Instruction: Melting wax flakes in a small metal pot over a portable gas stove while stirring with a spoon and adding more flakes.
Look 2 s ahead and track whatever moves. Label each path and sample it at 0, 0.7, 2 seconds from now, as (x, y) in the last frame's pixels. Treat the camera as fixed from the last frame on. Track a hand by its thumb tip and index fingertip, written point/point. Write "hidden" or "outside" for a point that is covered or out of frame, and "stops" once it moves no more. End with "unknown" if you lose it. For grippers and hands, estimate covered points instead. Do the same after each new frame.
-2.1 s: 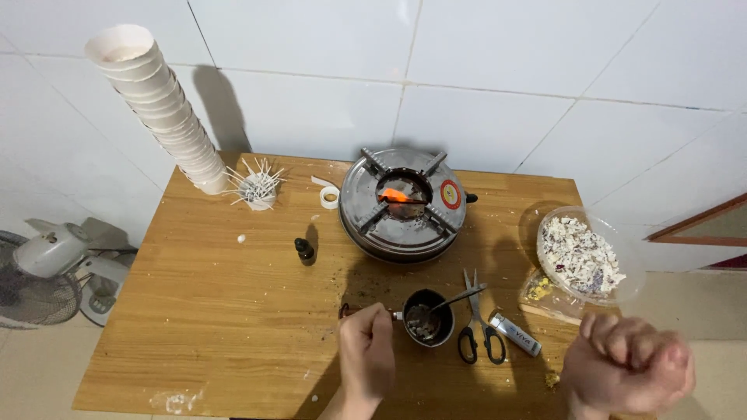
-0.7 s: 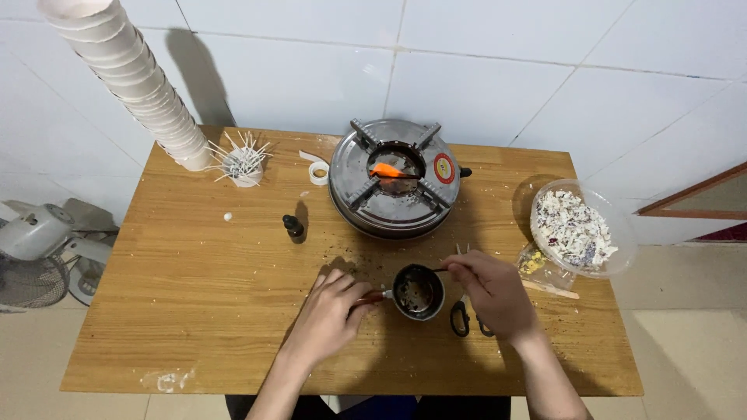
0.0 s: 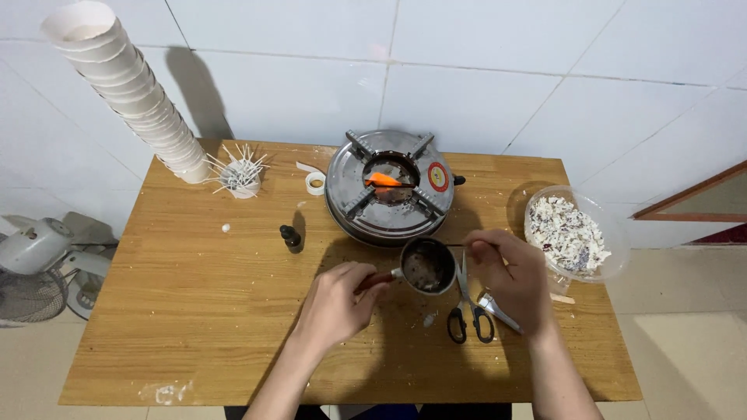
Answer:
small metal pot with wooden handle: (427, 266) (419, 211) (421, 138)
metal spoon: (455, 245) (451, 193) (450, 136)
left hand: (384, 286)/(379, 282) (381, 235)/(377, 232) (376, 153)/(361, 167)
right hand: (474, 245)/(463, 246) (476, 187)/(464, 198) (485, 136)/(467, 139)

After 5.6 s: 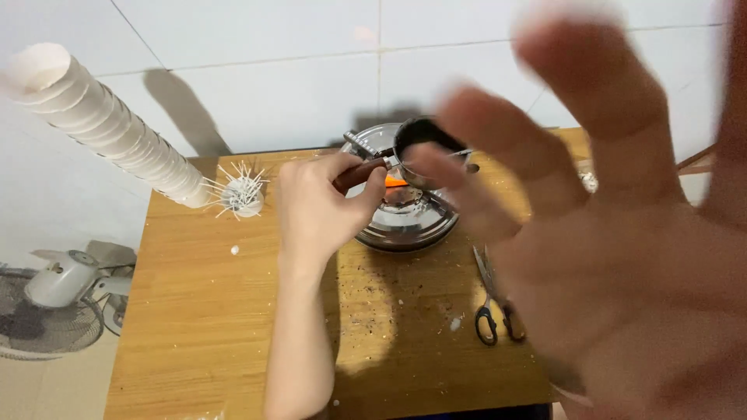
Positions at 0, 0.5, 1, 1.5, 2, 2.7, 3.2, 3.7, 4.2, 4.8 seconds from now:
small metal pot with wooden handle: (425, 147) (428, 152) (430, 155) (428, 153) (428, 154) (433, 159) (435, 161) (438, 161) (442, 180) (431, 254)
metal spoon: (462, 153) (478, 146) (475, 152) (469, 155) (468, 153) (487, 157) (476, 154) (490, 167) (502, 159) (447, 240)
left hand: (380, 173)/(363, 188) (374, 171)/(369, 184) (374, 176)/(367, 192) (375, 175)/(365, 193) (377, 177)/(364, 197) (381, 182)/(373, 194) (386, 180)/(374, 198) (388, 176)/(372, 201) (389, 198)/(381, 209) (393, 289)/(390, 291)
right hand: (716, 374)/outside (548, 140)/(563, 119) (518, 138)/(496, 130) (495, 150)/(471, 146) (492, 145)/(469, 155) (516, 139)/(492, 154) (495, 144)/(474, 153) (522, 138)/(509, 174) (541, 138)/(523, 159) (452, 224)/(445, 239)

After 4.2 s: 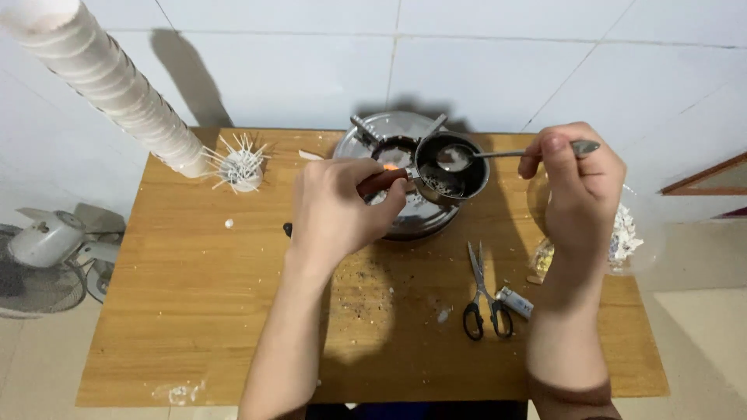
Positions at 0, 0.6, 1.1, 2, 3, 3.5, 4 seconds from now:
small metal pot with wooden handle: (451, 168) (431, 243) (402, 276) (413, 297) (422, 299) stops
metal spoon: (511, 154) (450, 230) (414, 260) (434, 288) (476, 292) (486, 291) (482, 300)
left hand: (396, 181)/(387, 192) (390, 274)/(387, 275) (374, 308)/(365, 311) (384, 322)/(379, 324) (387, 338)/(380, 338) (387, 345)/(376, 343) (386, 348)/(373, 342)
right hand: (553, 136)/(533, 156) (456, 214)/(447, 227) (425, 242)/(413, 249) (452, 287)/(443, 293) (522, 286)/(502, 294) (539, 298)/(518, 297) (537, 316)/(516, 312)

